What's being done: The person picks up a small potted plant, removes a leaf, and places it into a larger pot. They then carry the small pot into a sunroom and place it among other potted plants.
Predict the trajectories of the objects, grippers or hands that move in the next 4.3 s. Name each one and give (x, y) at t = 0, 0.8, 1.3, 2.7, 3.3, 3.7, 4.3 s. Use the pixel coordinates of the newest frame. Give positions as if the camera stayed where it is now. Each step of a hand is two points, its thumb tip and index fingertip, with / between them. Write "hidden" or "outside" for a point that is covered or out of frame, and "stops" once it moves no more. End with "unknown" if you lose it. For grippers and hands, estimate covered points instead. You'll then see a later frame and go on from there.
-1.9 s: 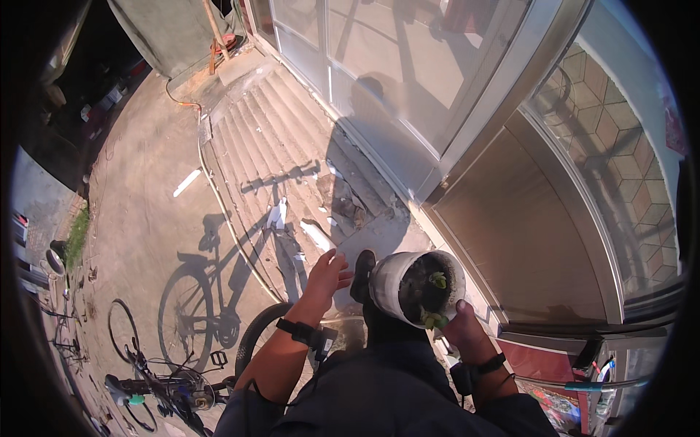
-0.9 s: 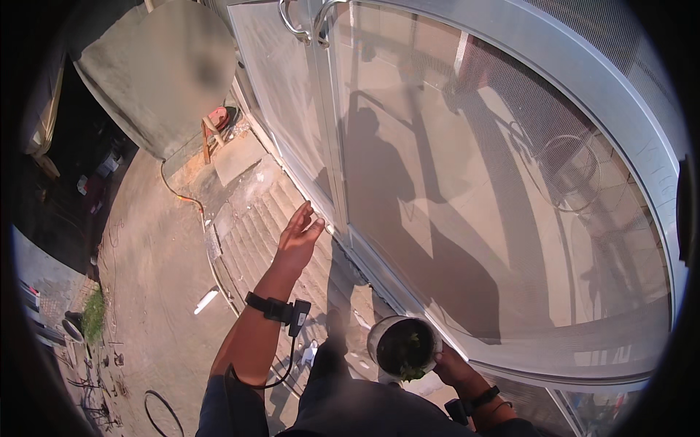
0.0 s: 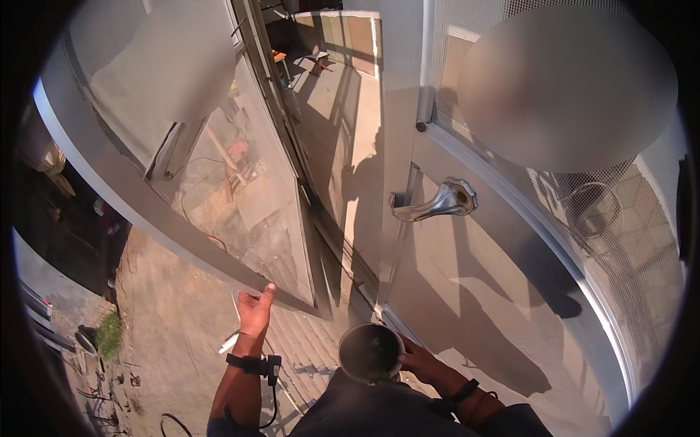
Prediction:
small white pot with seedling: (371, 353) (330, 193) (386, 145) (584, 225) (648, 276) (659, 321) hidden
metal-framed screen door: (208, 175) (224, 161) (270, 147) hidden hidden hidden hidden
left hand: (272, 287)/(263, 282) (231, 280)/(229, 280) (269, 200)/(273, 196) (504, 143)/(502, 142) (613, 202)/(612, 204) (641, 246)/(638, 246) (664, 308)/(662, 307)
right hand: (398, 356)/(389, 339) (346, 198)/(345, 198) (397, 148)/(399, 156) (591, 230)/(582, 241) (652, 279)/(644, 284) unknown

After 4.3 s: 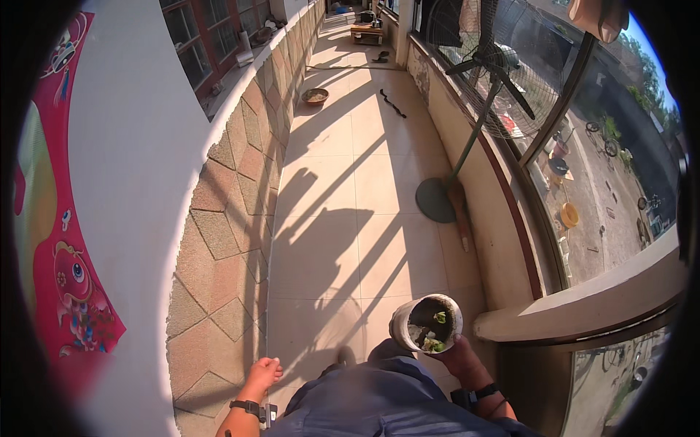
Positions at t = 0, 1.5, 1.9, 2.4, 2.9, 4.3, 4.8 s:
small white pot with seedling: (428, 324) (367, 59) (367, 42) (368, 31) (362, 21) (348, 8) (345, 5)
left hand: (276, 359)/(279, 365) (306, 89)/(306, 93) (314, 66)/(314, 70) (322, 47)/(323, 49) (328, 37)/(328, 39) (325, 15)/(325, 17) (325, 14)/(325, 14)
right hand: (457, 335)/(436, 322) (376, 53)/(372, 62) (373, 36)/(370, 43) (373, 27)/(371, 34) (366, 18)/(365, 23) (351, 5)/(350, 9) (348, 3)/(347, 6)

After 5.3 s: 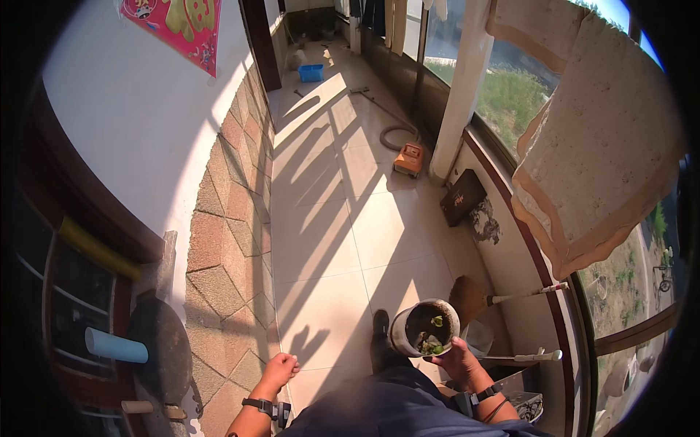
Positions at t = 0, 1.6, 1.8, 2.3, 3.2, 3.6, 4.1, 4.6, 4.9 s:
small white pot with seedling: (425, 329) (348, 51) (349, 45) (345, 33) (339, 23) (331, 20) (326, 18) stops
left hand: (295, 357)/(295, 360) (304, 105)/(301, 109) (307, 74)/(307, 77) (310, 60)/(310, 62) (324, 30)/(324, 32) (326, 23)/(326, 26) (323, 21)/(322, 23) stops
right hand: (453, 338)/(435, 329) (357, 58)/(356, 64) (358, 51)/(357, 57) (350, 38)/(350, 42) (343, 26)/(344, 30) (335, 23)/(336, 28) (329, 20)/(330, 24) stops

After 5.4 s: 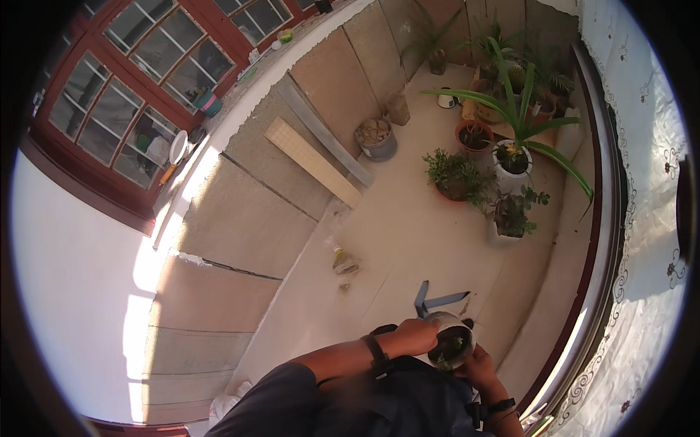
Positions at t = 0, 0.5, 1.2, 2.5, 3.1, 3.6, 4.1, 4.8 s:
small white pot with seedling: (448, 341) (492, 298) (512, 276) stops
left hand: (431, 335)/(431, 325) (435, 308)/(429, 299) (409, 287)/(413, 277) (371, 296)/(367, 296) (353, 326)/(353, 328) (351, 313)/(348, 322) (304, 311)/(303, 316) (317, 276)/(317, 282)
right hand: (462, 352)/(460, 343) (488, 323)/(489, 314) (504, 296)/(504, 294) (445, 362)/(449, 364) (496, 318)/(497, 317) (511, 317)/(509, 315) (456, 286)/(455, 274) (412, 185)/(413, 190)

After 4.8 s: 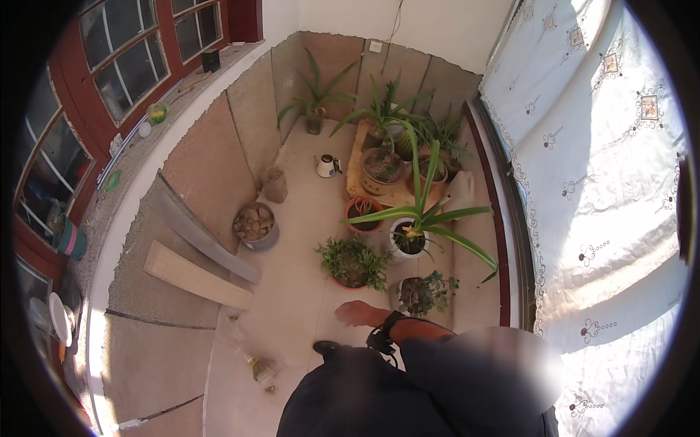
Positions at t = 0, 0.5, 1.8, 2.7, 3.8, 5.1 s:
left hand: (277, 421)/(278, 425) (262, 411)/(264, 415) (242, 418)/(245, 421) (247, 416)/(251, 419) (262, 403)/(265, 405) (235, 226)/(230, 230)
right hand: (340, 317)/(338, 317) (360, 317)/(357, 316) (359, 341)/(358, 340) (359, 339)/(357, 334) (375, 326)/(373, 327) (370, 254)/(369, 259)

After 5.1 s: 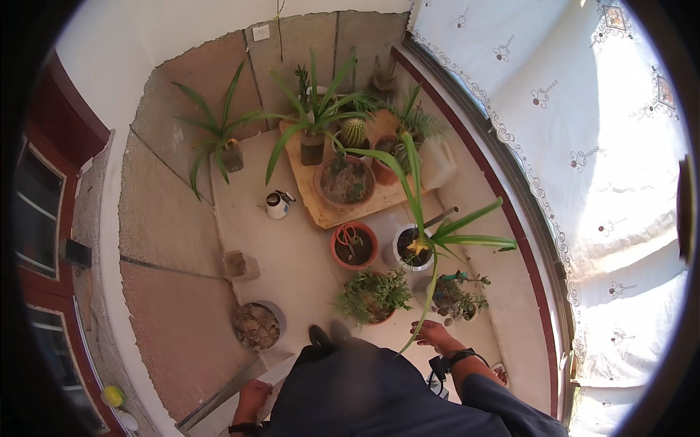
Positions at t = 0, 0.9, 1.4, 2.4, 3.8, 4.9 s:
left hand: (270, 386)/(269, 390) (252, 280)/(248, 284) (247, 269)/(243, 274) (240, 227)/(237, 230) (223, 213)/(222, 218) (222, 197)/(220, 199)
right hand: (414, 326)/(412, 325) (423, 326)/(421, 329) (419, 324)/(422, 326) (385, 274)/(387, 279) (346, 237)/(347, 246) (318, 274)/(318, 281)

